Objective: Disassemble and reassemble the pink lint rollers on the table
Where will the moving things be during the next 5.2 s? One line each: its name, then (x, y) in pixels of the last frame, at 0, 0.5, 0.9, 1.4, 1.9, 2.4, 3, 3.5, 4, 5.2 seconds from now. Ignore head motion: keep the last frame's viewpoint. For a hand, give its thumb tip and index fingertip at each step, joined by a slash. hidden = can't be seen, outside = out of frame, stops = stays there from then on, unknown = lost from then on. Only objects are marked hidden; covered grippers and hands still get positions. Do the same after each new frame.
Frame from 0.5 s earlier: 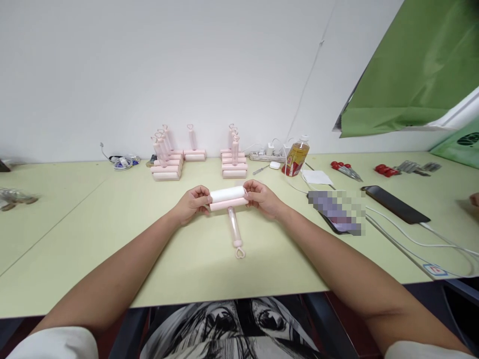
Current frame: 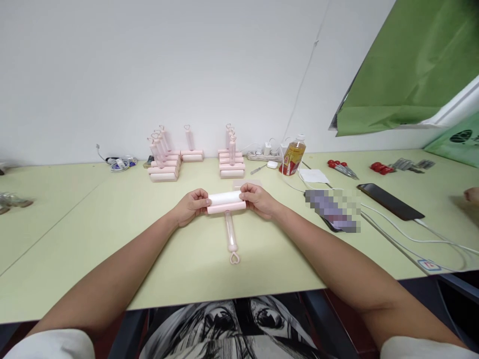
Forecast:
translucent pink handle tube: (231, 230) (229, 229) (229, 229) (227, 231) (224, 230) (223, 232) (222, 231) (222, 229) (216, 229) (216, 229)
pink heart-shaped handle cap: (234, 256) (232, 255) (233, 253) (230, 255) (225, 256) (222, 257) (222, 258) (221, 255) (215, 252) (215, 252)
left hand: (213, 201)/(206, 199) (212, 198)/(206, 200) (214, 198)/(208, 201) (215, 199)/(209, 198) (223, 203)/(221, 198) (222, 203)/(220, 199) (221, 201)/(219, 197) (221, 199)/(219, 196) (219, 201)/(215, 189) (216, 200)/(206, 187)
right hand: (239, 197)/(244, 194) (238, 199)/(243, 195) (237, 197)/(243, 195) (237, 197)/(244, 196) (235, 200)/(241, 197) (235, 200)/(242, 198) (235, 200)/(242, 199) (235, 200)/(240, 198) (233, 199)/(236, 188) (238, 201)/(236, 192)

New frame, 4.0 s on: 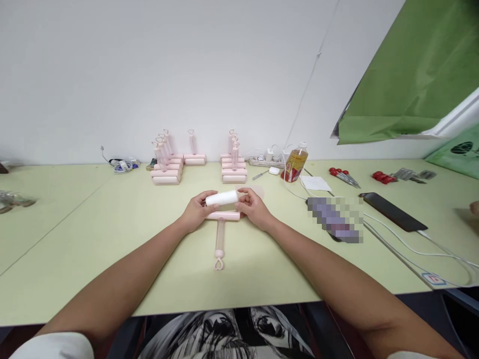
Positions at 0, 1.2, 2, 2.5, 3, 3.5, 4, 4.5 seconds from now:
white adhesive paper roll: (222, 198) (224, 199) (224, 200) (220, 196) (221, 196) (234, 197) (280, 171) (270, 187)
round pink end cap: (238, 195) (242, 201) (244, 199) (248, 206) (257, 207) stops
round pink end cap: hidden (207, 196) (207, 199) (203, 196) (203, 196) (215, 202) (232, 209) hidden
left hand: (221, 206)/(217, 194) (218, 205)/(208, 192) (219, 209)/(207, 197) (215, 201)/(202, 194) (215, 201)/(202, 195) (221, 207)/(212, 202) (233, 211)/(235, 212) (238, 211)/(240, 213)
right hand: (235, 204)/(237, 194) (240, 207)/(238, 198) (245, 205)/(238, 194) (250, 207)/(249, 208) (255, 200)/(257, 201) (244, 196)/(242, 186) (287, 166)/(290, 156) (267, 180)/(271, 171)

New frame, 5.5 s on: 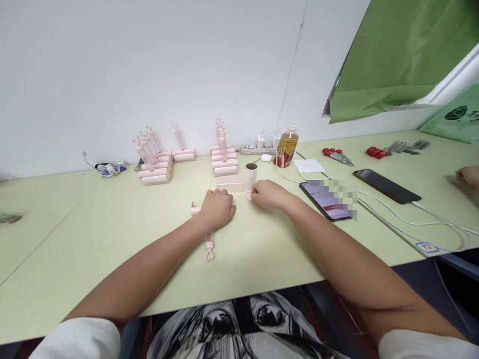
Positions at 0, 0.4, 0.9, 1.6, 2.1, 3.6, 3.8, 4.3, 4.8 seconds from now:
pink lint roller frame: (197, 210) (197, 210) (192, 206) (188, 204) (202, 203) (211, 210) stops
translucent pink handle tube: (210, 237) (210, 237) (206, 231) (203, 226) (200, 220) (203, 212) (204, 212) (203, 214) (201, 217)
pink heart-shaped handle cap: (210, 253) (210, 253) (207, 246) (205, 241) (205, 240) hidden hidden hidden hidden
round pink end cap: (249, 196) (239, 194) (238, 194) (235, 195) (232, 196) hidden hidden hidden hidden
left hand: (233, 205)/(229, 207) (233, 206)/(229, 208) (230, 200)/(230, 194) (226, 199)/(224, 199) (198, 206)/(199, 207) (215, 210)/(221, 208) (216, 210)/(220, 209) (217, 212)/(218, 212) (220, 214)/(221, 212)
right hand: (253, 196)/(256, 200) (242, 202)/(242, 202) (241, 201)/(242, 202) (238, 203)/(238, 203) (233, 201)/(229, 200) (230, 219)/(230, 217) (229, 220)/(230, 217) (230, 220)/(230, 218) (232, 222)/(237, 219)

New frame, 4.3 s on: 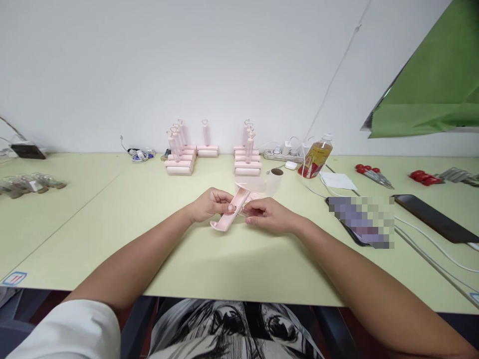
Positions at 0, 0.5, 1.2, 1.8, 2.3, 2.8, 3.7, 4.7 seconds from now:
pink lint roller frame: (232, 208) (234, 210) (235, 210) (234, 216) (220, 195) (231, 190) (257, 194) (253, 196)
translucent pink handle tube: (243, 209) (244, 212) (247, 212) (245, 215) (244, 213) (241, 226) (241, 215) (236, 212)
left hand: (237, 210)/(237, 211) (240, 213)/(240, 211) (240, 210)/(239, 209) (240, 216)/(239, 213) (228, 195)/(231, 193) (229, 192)/(226, 194) (249, 191)/(248, 195) (236, 216)/(238, 212)
right hand: (247, 221)/(247, 219) (249, 223)/(254, 221) (253, 224)/(259, 222) (251, 227)/(255, 228) (251, 224)/(252, 221) (249, 233)/(251, 234) (242, 221)/(244, 221) (236, 213)/(247, 226)

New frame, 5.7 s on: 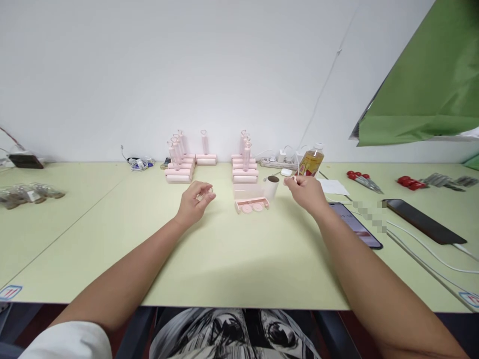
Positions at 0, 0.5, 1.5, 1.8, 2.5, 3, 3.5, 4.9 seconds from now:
translucent pink handle tube: (204, 194) (216, 196) (280, 194) stops
pink heart-shaped handle cap: (288, 181) (278, 198) hidden hidden hidden hidden hidden hidden
left hand: (212, 192)/(210, 189) (214, 196)/(209, 192) (231, 214)/(232, 209) (231, 215)/(233, 212) (224, 212)/(217, 195) (225, 216)/(225, 208) stops
right hand: (284, 181)/(296, 192) (279, 199)/(286, 204) (278, 191)/(286, 195) (274, 194)/(281, 197) (265, 198)/(266, 203) (238, 226)/(240, 228) stops

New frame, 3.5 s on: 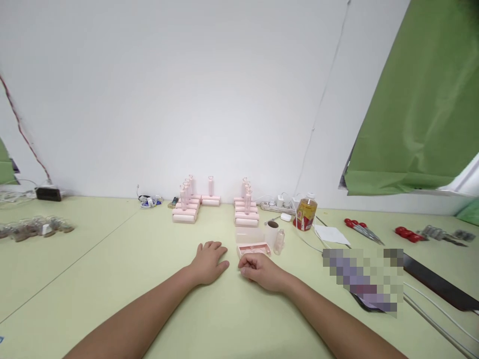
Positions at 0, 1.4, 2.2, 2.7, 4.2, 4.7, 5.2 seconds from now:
white adhesive paper roll: (271, 233) (271, 233) (271, 233) (272, 231) (237, 253) (233, 246) (233, 245)
left hand: (228, 262)/(228, 252) (227, 262)/(228, 251) (227, 261)/(227, 251) (227, 262)/(228, 252) (236, 263)/(235, 247) (232, 255)/(230, 242) (232, 254)/(230, 241)
right hand: (241, 272)/(241, 272) (241, 271)/(240, 272) (242, 271)/(240, 272) (267, 231)/(272, 217) (251, 254)/(251, 236) (251, 261)/(247, 260) (251, 265)/(247, 261)

